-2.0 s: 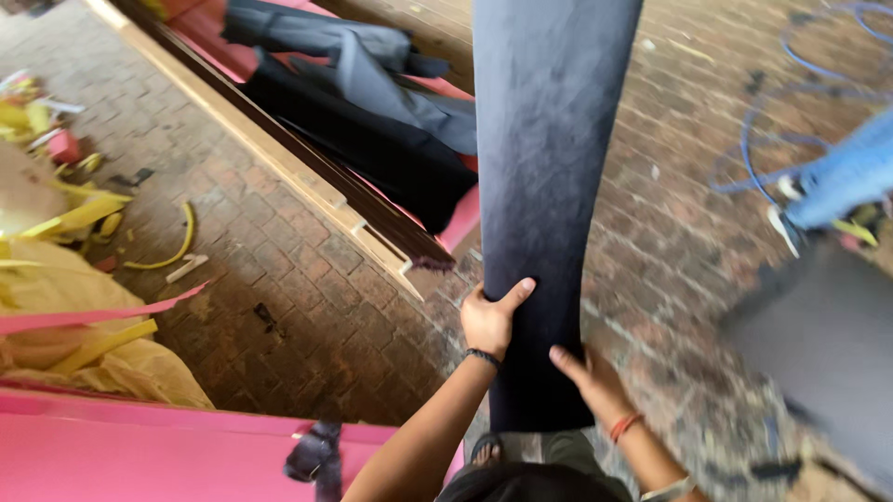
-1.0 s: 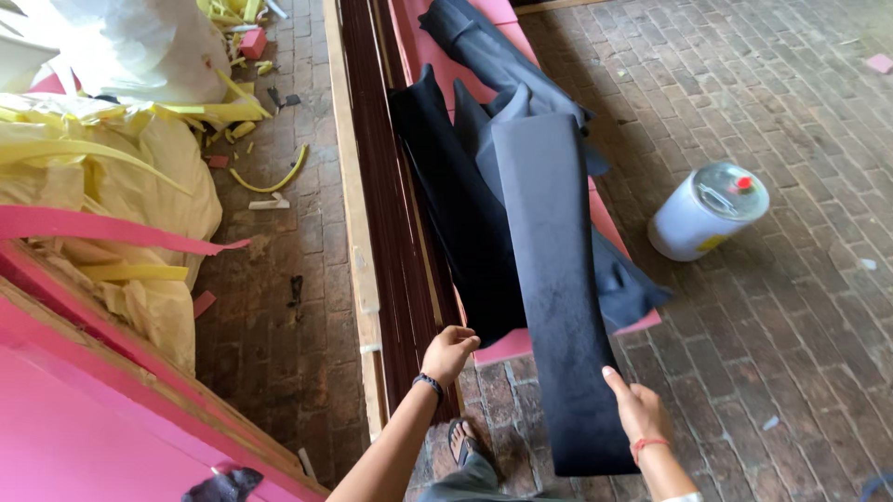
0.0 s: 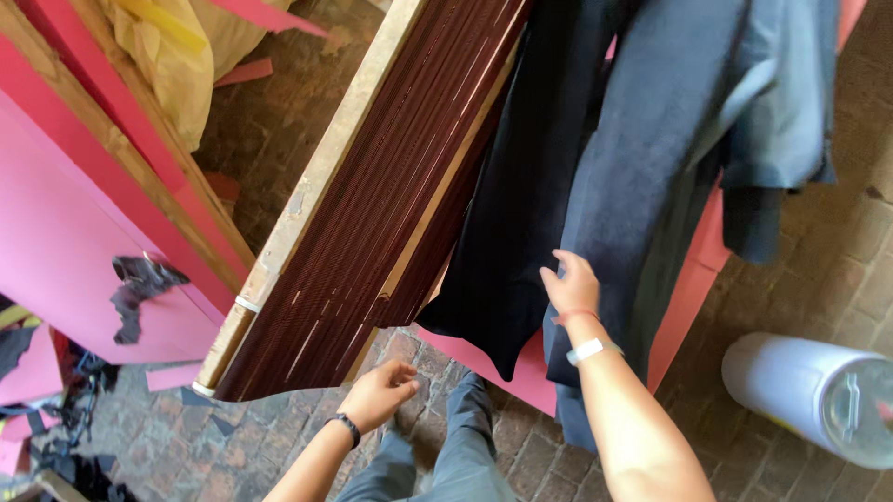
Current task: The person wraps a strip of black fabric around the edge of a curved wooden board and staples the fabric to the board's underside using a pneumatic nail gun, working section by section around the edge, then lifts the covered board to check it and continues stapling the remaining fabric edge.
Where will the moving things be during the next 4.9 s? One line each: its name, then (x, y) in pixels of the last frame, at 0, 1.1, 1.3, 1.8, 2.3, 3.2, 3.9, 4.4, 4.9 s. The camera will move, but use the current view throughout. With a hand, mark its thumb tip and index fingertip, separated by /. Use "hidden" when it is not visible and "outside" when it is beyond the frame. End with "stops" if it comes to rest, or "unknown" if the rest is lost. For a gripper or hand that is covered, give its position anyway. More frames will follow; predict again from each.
finished dark velvet-covered panel: (639, 167) (622, 201) (622, 201) hidden hidden hidden hidden hidden hidden
curved wooden board with loose-edged black fabric: (530, 181) (575, 147) (519, 103) outside outside outside outside outside outside
left hand: (415, 385)/(412, 373) (382, 407)/(380, 390) (351, 420)/(339, 383) outside outside outside outside outside outside
right hand: (543, 264)/(559, 246) (505, 323)/(527, 321) (466, 340)/(497, 323) outside outside outside outside outside outside

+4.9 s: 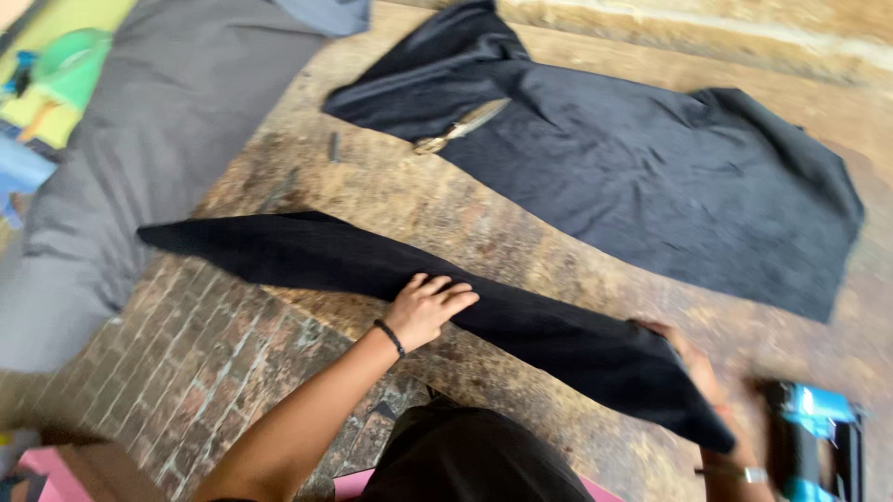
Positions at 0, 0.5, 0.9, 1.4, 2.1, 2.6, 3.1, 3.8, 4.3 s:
curved wooden board with loose-edged black fabric: (440, 300) (455, 320) (455, 329) (443, 334) (435, 337) (443, 336) (444, 333) (430, 334) (430, 332)
blue pneumatic staple gun with hose: (820, 432) (820, 432) (820, 432) (820, 432) (820, 432) (820, 432) (820, 432) (814, 464) (715, 425)
left hand: (440, 309)/(473, 292) (494, 273)/(521, 274) (486, 407)/(529, 338) (473, 405)/(529, 343) (477, 415)/(528, 348) (644, 382)/(636, 357) (642, 377)/(625, 347) (639, 400)/(653, 400) (646, 396)/(648, 400)
right hand: (653, 352)/(646, 320) (670, 407)/(670, 409) (667, 448)/(671, 441) (685, 471)/(694, 479) (782, 393)/(786, 402) (677, 362)/(696, 358) (692, 377)/(692, 371) (759, 471)/(822, 461) (708, 449)/(736, 458)

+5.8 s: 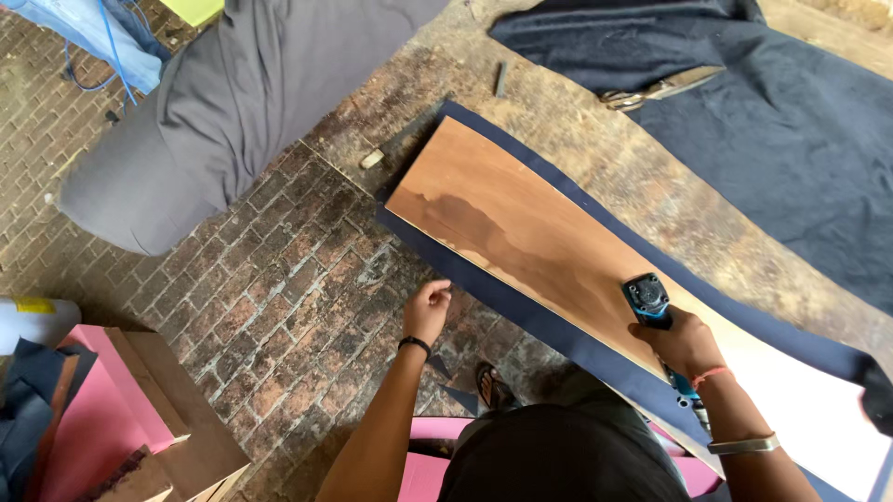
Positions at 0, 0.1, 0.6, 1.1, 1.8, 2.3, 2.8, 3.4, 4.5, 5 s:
curved wooden board with loose-edged black fabric: (628, 300) (628, 300) (619, 303) (624, 310) (627, 327) (651, 328) (660, 335) (647, 318) (611, 293) (627, 280)
blue pneumatic staple gun with hose: (656, 318) (648, 307) (633, 292) (538, 225) (520, 208) (526, 208) (531, 185) (580, 244) (613, 264) (613, 264)
left hand: (446, 291)/(448, 282) (445, 273)/(446, 261) (425, 191)/(413, 177) (469, 151)/(461, 142) (495, 131)/(489, 138) (500, 160)/(503, 158) (493, 195)/(502, 178) (487, 187)/(497, 169) (409, 203)/(420, 205) (450, 188)/(469, 194)
right hand: (632, 329)/(650, 329) (626, 320)/(645, 322) (614, 307)/(633, 310) (520, 235)/(536, 228) (513, 212)/(524, 213) (518, 210)/(527, 211) (518, 189)/(539, 200) (556, 243)/(585, 229) (414, 198)/(424, 224) (430, 191)/(434, 204)

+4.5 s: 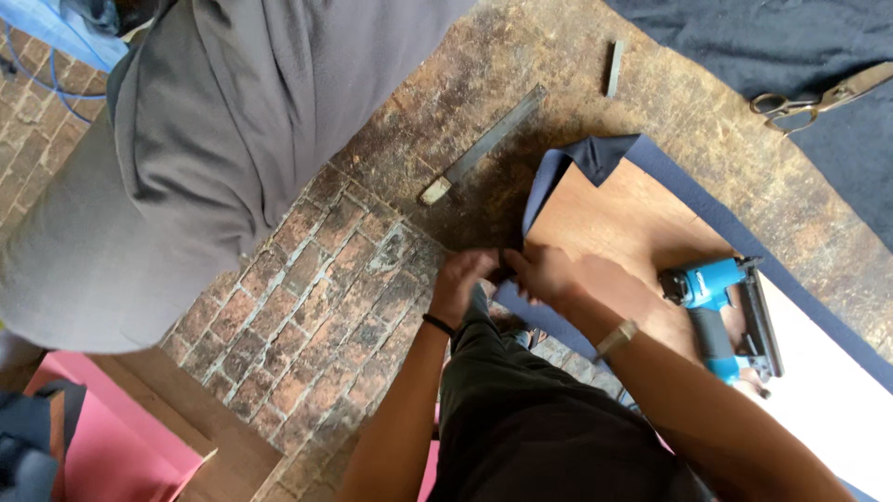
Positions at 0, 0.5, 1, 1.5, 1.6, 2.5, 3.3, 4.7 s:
curved wooden board with loose-edged black fabric: (746, 363) (769, 335) (807, 346) (805, 361) (808, 367) (791, 369) (791, 353) (783, 365)
blue pneumatic staple gun with hose: (721, 310) (721, 310) (721, 310) (743, 292) (728, 290) (695, 305) (666, 307) (633, 228)
left hand: (490, 254)/(501, 250) (538, 226)/(567, 238) (550, 237)/(557, 252) (570, 254)/(558, 261) (572, 256)/(552, 266) (556, 232)/(520, 232) (580, 208)/(588, 193) (608, 205)/(568, 213)
right hand: (498, 248)/(510, 279) (531, 252)/(533, 264) (555, 260)/(556, 257) (709, 294)/(777, 277) (687, 295)/(719, 297) (661, 319)/(705, 281) (604, 173)/(594, 163) (610, 251)/(628, 274)

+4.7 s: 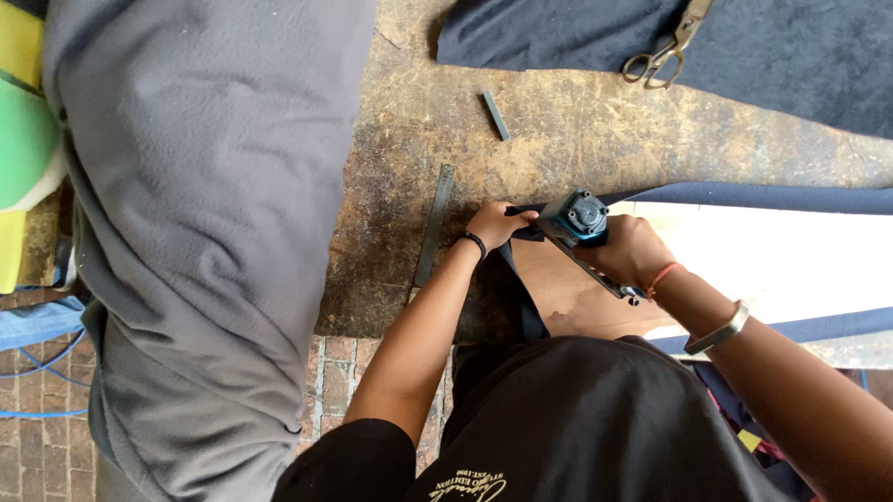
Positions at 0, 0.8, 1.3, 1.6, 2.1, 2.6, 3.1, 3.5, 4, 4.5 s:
curved wooden board with loose-edged black fabric: (767, 269) (760, 267) (753, 262) (747, 257) (754, 259) (750, 266) (763, 269) (755, 267) (785, 254) (797, 250)
blue pneumatic staple gun with hose: (582, 233) (679, 244) (684, 249) (684, 249) (684, 249) (684, 249) (658, 237) (566, 222) (661, 243) (639, 207)
left hand: (549, 211)/(521, 231) (513, 227)/(505, 231) (501, 234)/(495, 236) (498, 229)/(506, 228) (521, 206)/(554, 205) (523, 222)/(522, 219) (539, 213)/(531, 210) (547, 221)/(536, 199) (536, 199)/(562, 194) (553, 213)/(549, 195)
right hand: (575, 252)/(601, 258) (652, 268)/(678, 225) (495, 233)/(513, 225) (496, 227)/(513, 233) (513, 242)/(520, 249) (579, 238)/(584, 238) (642, 265)/(667, 230) (564, 241)/(594, 239) (645, 264)/(653, 246) (621, 226)/(661, 236)

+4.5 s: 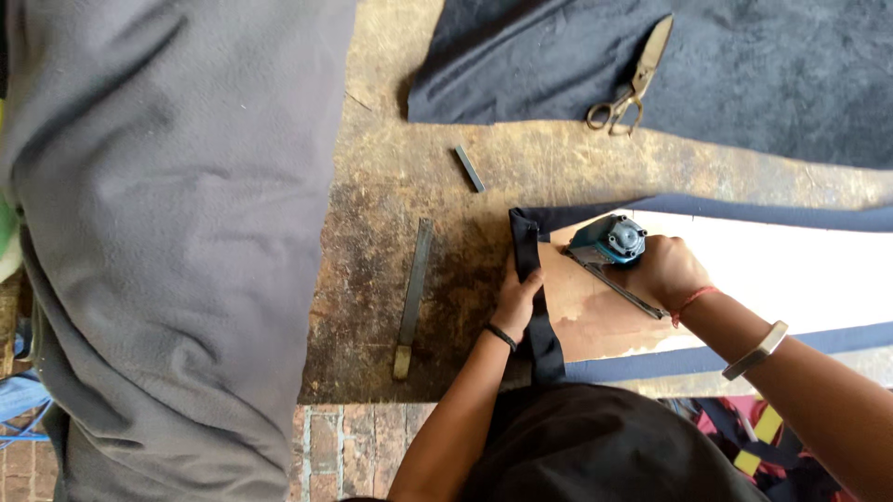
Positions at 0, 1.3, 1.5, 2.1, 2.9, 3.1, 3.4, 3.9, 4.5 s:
curved wooden board with loose-edged black fabric: (767, 282) (763, 273) (763, 270) (756, 274) (742, 250) (719, 247) (717, 248) (748, 261) (755, 276)
blue pneumatic staple gun with hose: (614, 251) (602, 252) (598, 255) (588, 297) (674, 236) (674, 236) (674, 236) (674, 236) (686, 258)
left hand: (532, 256)/(526, 236) (539, 276)/(529, 255) (556, 286)/(532, 253) (568, 325)/(521, 255) (530, 327)/(521, 325) (516, 331)/(517, 342) (520, 335)/(528, 351) (531, 304)/(512, 282) (541, 321)/(545, 270)
right hand: (599, 266)/(638, 272) (596, 265)/(627, 266) (590, 273)/(624, 270) (585, 313)/(612, 303) (563, 313)/(544, 285) (535, 322)/(515, 314) (534, 329)/(526, 325) (524, 318)/(533, 314) (641, 281)/(685, 246)

